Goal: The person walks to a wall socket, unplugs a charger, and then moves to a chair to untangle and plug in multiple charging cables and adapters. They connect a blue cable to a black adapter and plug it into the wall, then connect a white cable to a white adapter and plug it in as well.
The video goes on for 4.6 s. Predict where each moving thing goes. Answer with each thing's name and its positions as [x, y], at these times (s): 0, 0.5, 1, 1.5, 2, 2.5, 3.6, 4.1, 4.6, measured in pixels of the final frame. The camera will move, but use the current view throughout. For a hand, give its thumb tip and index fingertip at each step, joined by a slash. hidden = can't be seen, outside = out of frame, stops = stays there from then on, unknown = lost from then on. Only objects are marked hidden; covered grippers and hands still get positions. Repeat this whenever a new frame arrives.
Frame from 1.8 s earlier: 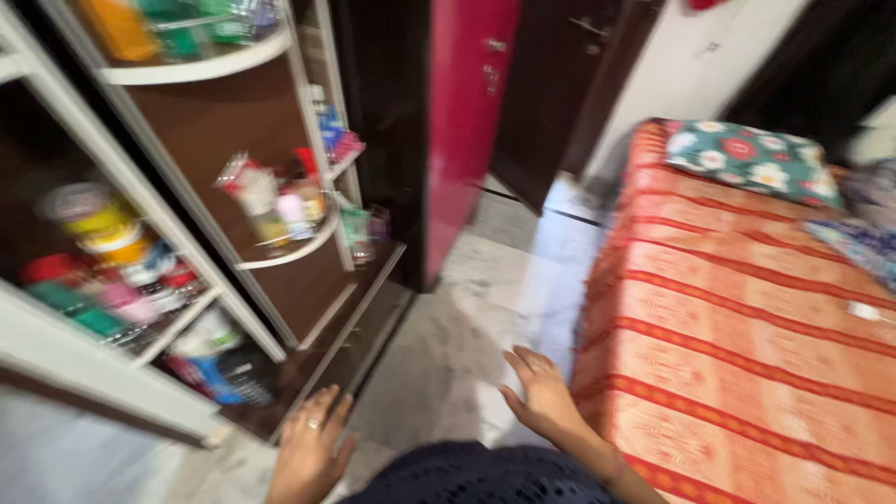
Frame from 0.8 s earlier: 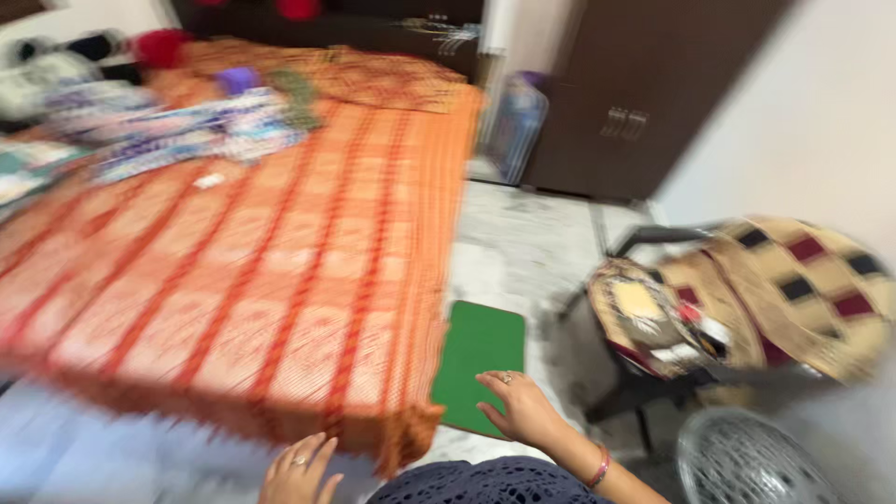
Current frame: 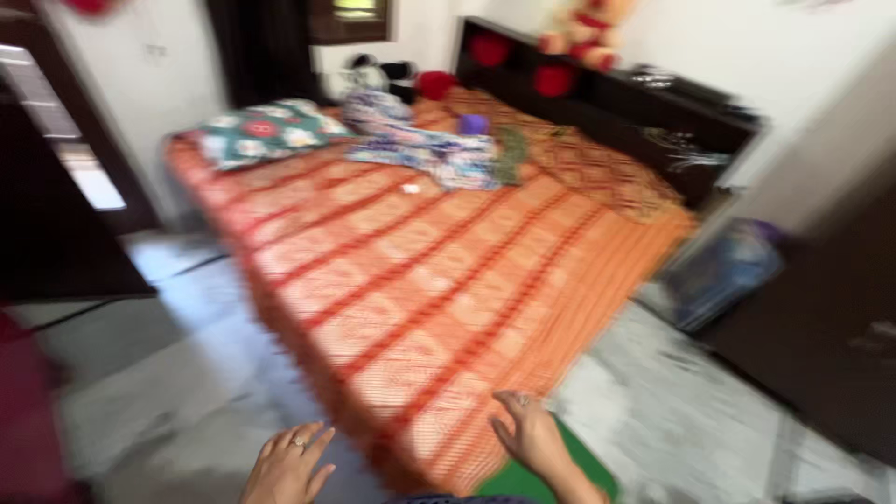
dark brown wooden door: [42, 203] [42, 203] [42, 203] [42, 203] outside outside hidden hidden hidden
left hand: [326, 467]/[329, 427] [84, 465]/[82, 429] [70, 341]/[57, 319] [40, 287]/[33, 283] [42, 133]/[44, 117] [63, 134]/[53, 132] [69, 115]/[51, 104] [55, 84]/[48, 75] [69, 103]/[66, 97]
right hand: [493, 419]/[499, 394] [268, 334]/[271, 313] [220, 222]/[218, 204] [136, 159]/[130, 143] [151, 110]/[155, 99] [162, 83]/[162, 75] [152, 71]/[154, 65] [170, 26]/[179, 22] [178, 77]/[178, 82]

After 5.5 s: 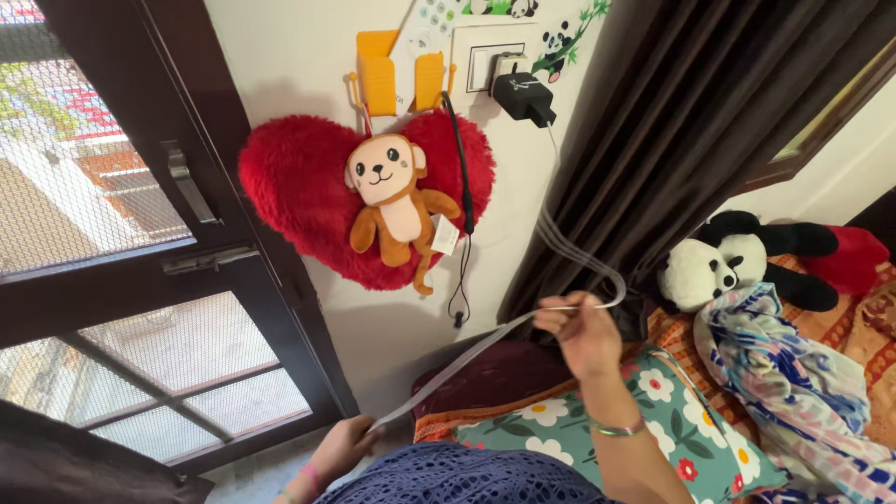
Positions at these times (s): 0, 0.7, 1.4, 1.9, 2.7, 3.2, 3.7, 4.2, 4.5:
white charging cable with round blue connector: [539, 311] [466, 346] [514, 335] [535, 314] [505, 253] [515, 217] [550, 215] [526, 248] [525, 252]
black neckband earphones: [466, 203] [466, 203] [466, 203] [466, 204] [442, 221] [444, 215] [469, 199] stops
left hand: [383, 431]/[373, 439] [436, 412]/[428, 376] [478, 334]/[474, 292] [489, 239]/[457, 211] [445, 253]/[451, 241] [449, 259]/[440, 229] [499, 220]/[488, 213] [479, 203]/[485, 193] [477, 208]/[483, 196]
right hand: [589, 300]/[568, 303] [443, 410]/[436, 375] [516, 356]/[512, 336] [541, 329]/[537, 303] [480, 260]/[487, 260] [497, 211]/[493, 210] [533, 207]/[520, 199] [501, 246]/[506, 221] [514, 258]/[520, 234]

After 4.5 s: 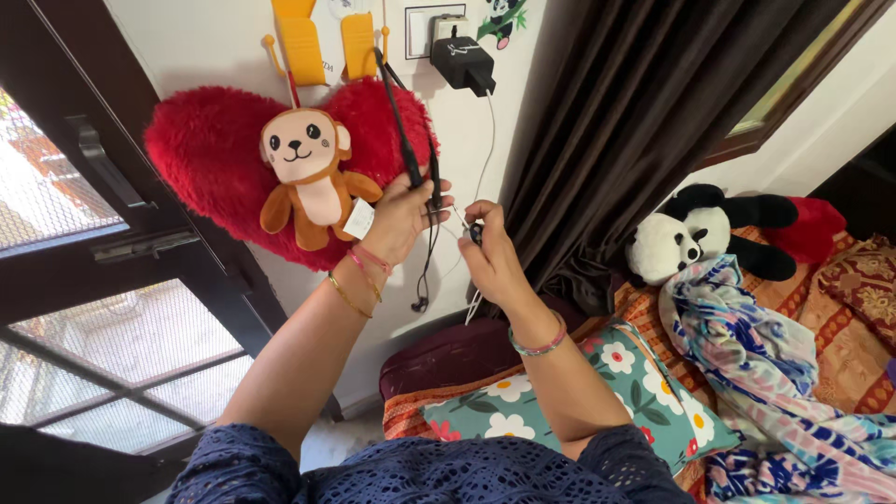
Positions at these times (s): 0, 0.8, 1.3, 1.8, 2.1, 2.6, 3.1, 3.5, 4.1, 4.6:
white charging cable with round blue connector: [472, 231] [486, 198] [484, 199] [473, 205] [466, 209] [440, 197] [435, 187] [432, 180] stops
black neckband earphones: [417, 171] [420, 176] [415, 179] [403, 179] [395, 184] [392, 186] [393, 178] [395, 175] [398, 181] [395, 182]
left hand: [428, 185]/[436, 173] [450, 191]/[439, 173] [442, 192]/[434, 170] [409, 201]/[422, 188] [392, 199]/[412, 188] [379, 185]/[406, 194] [390, 184]/[407, 204] [392, 181]/[406, 204] [390, 182]/[412, 203] [386, 173]/[406, 194]
right hand: [464, 237]/[470, 212] [474, 184]/[471, 183] [469, 191]/[468, 189] [454, 199]/[452, 195] [445, 204]/[443, 199] [414, 190]/[413, 189] stops

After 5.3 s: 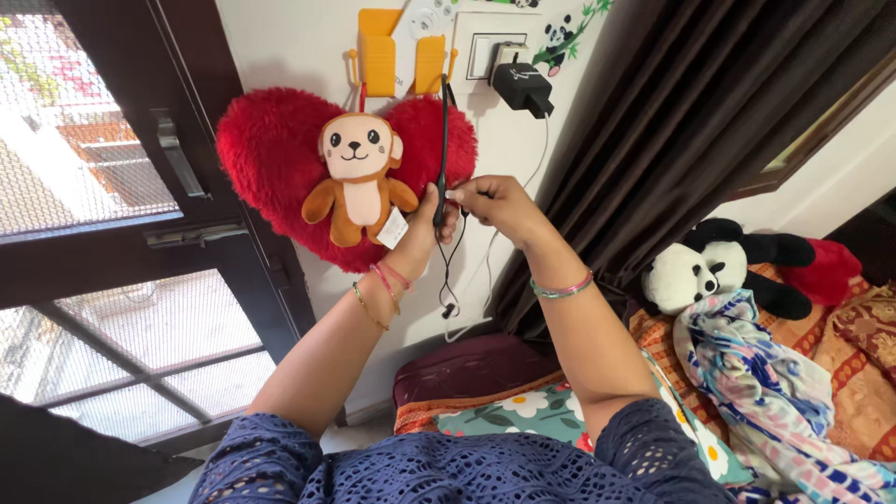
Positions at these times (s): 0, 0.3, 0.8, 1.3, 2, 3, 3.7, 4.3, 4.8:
left hand: [433, 186]/[451, 215] [433, 195]/[460, 196] [447, 201]/[459, 207] [456, 208]/[460, 223] [440, 259]/[438, 230] [395, 339]/[400, 307] [386, 360]/[392, 329] [373, 366]/[379, 336] [364, 366]/[374, 338]
right hand: [459, 193]/[453, 200] [486, 202]/[471, 196] [482, 216]/[477, 207] [474, 203]/[472, 193] [472, 128]/[465, 123] [469, 212]/[464, 205] [461, 219]/[460, 212] [497, 209]/[487, 200] [490, 220]/[476, 218]

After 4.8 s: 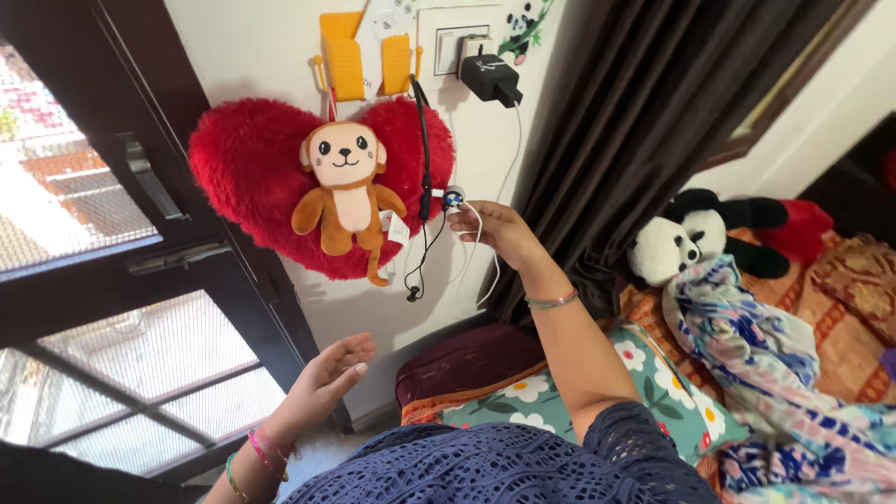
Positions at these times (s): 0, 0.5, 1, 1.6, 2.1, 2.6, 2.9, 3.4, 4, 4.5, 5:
left hand: [362, 367]/[370, 339] [319, 389]/[333, 359] [374, 426]/[394, 404] outside unknown
right hand: [472, 210]/[458, 210] [563, 344]/[559, 327] outside unknown

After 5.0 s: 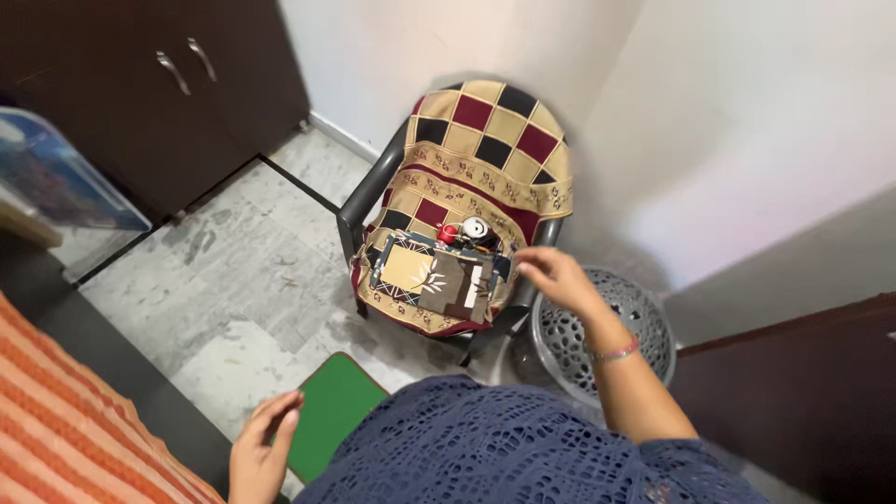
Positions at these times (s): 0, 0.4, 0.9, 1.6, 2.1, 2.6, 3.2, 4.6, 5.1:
round white charger with USB cable: [475, 227] [475, 227] [475, 227] [470, 231] [478, 199] [398, 154] [327, 147] [376, 204] [351, 196]
black power adapter: [486, 241] [486, 241] [486, 241] [486, 241] [486, 241] [486, 241] [486, 241] [478, 244] [490, 223]
left hand: [291, 419]/[293, 400] [330, 270]/[337, 258] [365, 208]/[368, 202] [354, 213]/[353, 209] [362, 199]/[366, 195] [361, 145]/[369, 147] [287, 91]/[309, 95] [355, 218]/[363, 218] [340, 212]/[351, 212]
right hand: [522, 268]/[518, 255] [519, 242]/[522, 237] [492, 242]/[495, 239] [466, 241]/[476, 238] [483, 200]/[491, 204] [407, 167]/[411, 162] [349, 182]/[350, 170] [466, 249]/[474, 239] [481, 223]/[499, 214]

